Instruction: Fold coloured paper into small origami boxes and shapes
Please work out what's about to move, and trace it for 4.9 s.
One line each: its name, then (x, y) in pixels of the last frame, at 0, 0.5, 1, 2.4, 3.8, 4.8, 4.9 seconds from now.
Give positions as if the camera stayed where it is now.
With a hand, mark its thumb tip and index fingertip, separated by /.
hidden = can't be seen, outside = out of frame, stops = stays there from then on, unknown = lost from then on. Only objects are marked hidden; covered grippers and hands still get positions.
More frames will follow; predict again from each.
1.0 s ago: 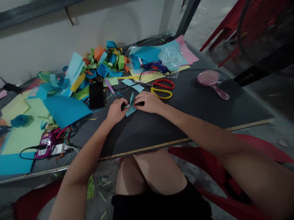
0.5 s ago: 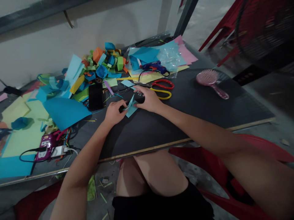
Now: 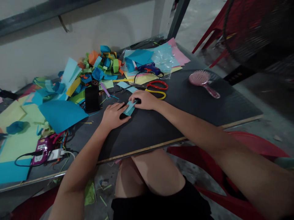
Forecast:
light blue folded origami paper: (130, 108) (132, 105) (122, 99) (124, 108) (123, 111) (125, 112) (126, 112)
left hand: (129, 116)/(128, 106) (127, 115)/(129, 110) (119, 102)/(117, 95) (121, 105)/(121, 102) (117, 105)/(120, 104) (118, 105)/(118, 106) (119, 107)/(119, 108)
right hand: (135, 104)/(133, 105) (133, 109)/(128, 105) (121, 102)/(126, 100) (122, 104)/(125, 105) (122, 102)/(122, 104) (121, 105)/(120, 105) (121, 105)/(120, 105)

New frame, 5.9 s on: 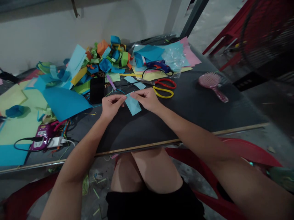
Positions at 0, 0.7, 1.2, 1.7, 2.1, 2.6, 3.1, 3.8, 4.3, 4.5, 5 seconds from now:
light blue folded origami paper: (133, 105) (130, 108) (126, 101) (125, 97) (125, 95) (126, 97) (125, 97) (128, 94) (126, 92) (127, 93) (129, 95)
left hand: (128, 97)/(126, 98) (128, 99)/(126, 100) (123, 93)/(122, 93) (117, 89)/(116, 85) (121, 92)/(122, 92) (126, 94)/(123, 102) (129, 98)/(128, 101) (131, 103)/(125, 86) (129, 100)/(126, 99) (129, 100)/(127, 99) (130, 96)/(128, 101)
right hand: (130, 94)/(130, 100) (127, 106)/(141, 110) (127, 104)/(133, 110) (126, 100)/(131, 107) (127, 98)/(129, 107) (131, 100)/(124, 90) (129, 101)/(127, 102) (128, 101)/(128, 99) (129, 99)/(128, 97) (129, 98)/(129, 97) (130, 92)/(130, 91)

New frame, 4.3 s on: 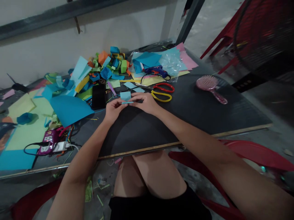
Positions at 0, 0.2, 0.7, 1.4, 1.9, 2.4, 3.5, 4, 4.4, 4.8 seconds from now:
light blue folded origami paper: (126, 98) (126, 99) (128, 100) (130, 102) (129, 105) (125, 104) (127, 102) (127, 99) (125, 97) (128, 95)
left hand: (129, 105)/(126, 104) (129, 105)/(127, 104) (129, 102)/(128, 106) (129, 103)/(129, 103) (128, 103)/(128, 103) (123, 100)/(124, 103) (124, 99)/(125, 102) (128, 101)/(127, 102) (129, 97)/(128, 101) (131, 93)/(129, 99)
right hand: (128, 104)/(128, 102) (128, 103)/(129, 102) (129, 98)/(129, 96) (130, 99)/(130, 100) (129, 102)/(128, 102) (126, 107)/(130, 110) (124, 107)/(128, 111) (128, 98)/(133, 103) (128, 97)/(132, 102) (131, 94)/(135, 100)

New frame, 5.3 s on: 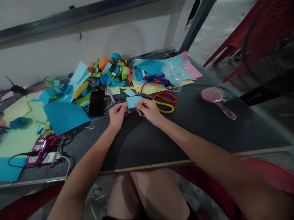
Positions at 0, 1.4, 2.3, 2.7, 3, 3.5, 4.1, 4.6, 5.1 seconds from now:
light blue folded origami paper: (132, 102) (133, 112) (134, 111) (134, 109) (132, 106) stops
left hand: (128, 101)/(129, 105) (130, 103)/(128, 115) (132, 105)/(128, 116) (131, 103)/(131, 115) (129, 101)/(130, 113) (129, 102)/(128, 115) (133, 106)/(131, 113) stops
right hand: (133, 103)/(138, 108) (134, 105)/(138, 118) (136, 105)/(139, 119) (137, 103)/(140, 117) (142, 97)/(142, 115) (133, 104)/(137, 112) (133, 103)/(136, 111) (132, 105)/(136, 114) (130, 107)/(137, 114)

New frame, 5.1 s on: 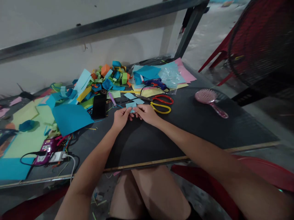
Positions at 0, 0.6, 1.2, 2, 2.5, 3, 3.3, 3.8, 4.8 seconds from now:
light blue folded origami paper: (131, 106) (132, 106) (131, 109) (130, 107) (133, 106) (139, 105) (133, 106) (132, 104) (128, 106)
left hand: (133, 107)/(132, 116) (134, 108)/(134, 111) (139, 116)/(132, 102) (131, 111)/(131, 101) (134, 112)/(133, 101) (135, 113)/(141, 103) (132, 112)/(133, 100) (130, 110)/(131, 99) (128, 104)/(122, 94)
right hand: (131, 108)/(137, 116) (132, 107)/(137, 115) (134, 108)/(138, 116) (129, 107)/(131, 109) (132, 104)/(132, 108) (131, 105)/(132, 108) (132, 104)/(132, 105) (133, 100)/(142, 107) (128, 106)/(129, 103)

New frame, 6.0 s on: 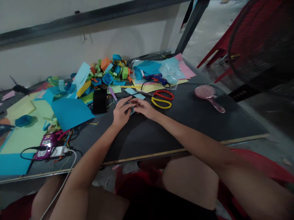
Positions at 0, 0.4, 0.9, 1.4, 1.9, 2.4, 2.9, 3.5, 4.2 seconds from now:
left hand: (130, 106)/(135, 105) (127, 107)/(130, 103) (138, 114)/(135, 103) (134, 110)/(130, 98) (136, 108)/(133, 103) (125, 101)/(126, 110) (129, 103)/(120, 113) (129, 103)/(123, 114) (132, 105)/(128, 113)
right hand: (132, 111)/(129, 104) (132, 107)/(133, 100) (134, 104)/(135, 98) (133, 107)/(132, 100) (134, 107)/(134, 99) (135, 103)/(137, 100) (134, 104)/(137, 107) (132, 109)/(133, 106) (136, 100)/(136, 104)

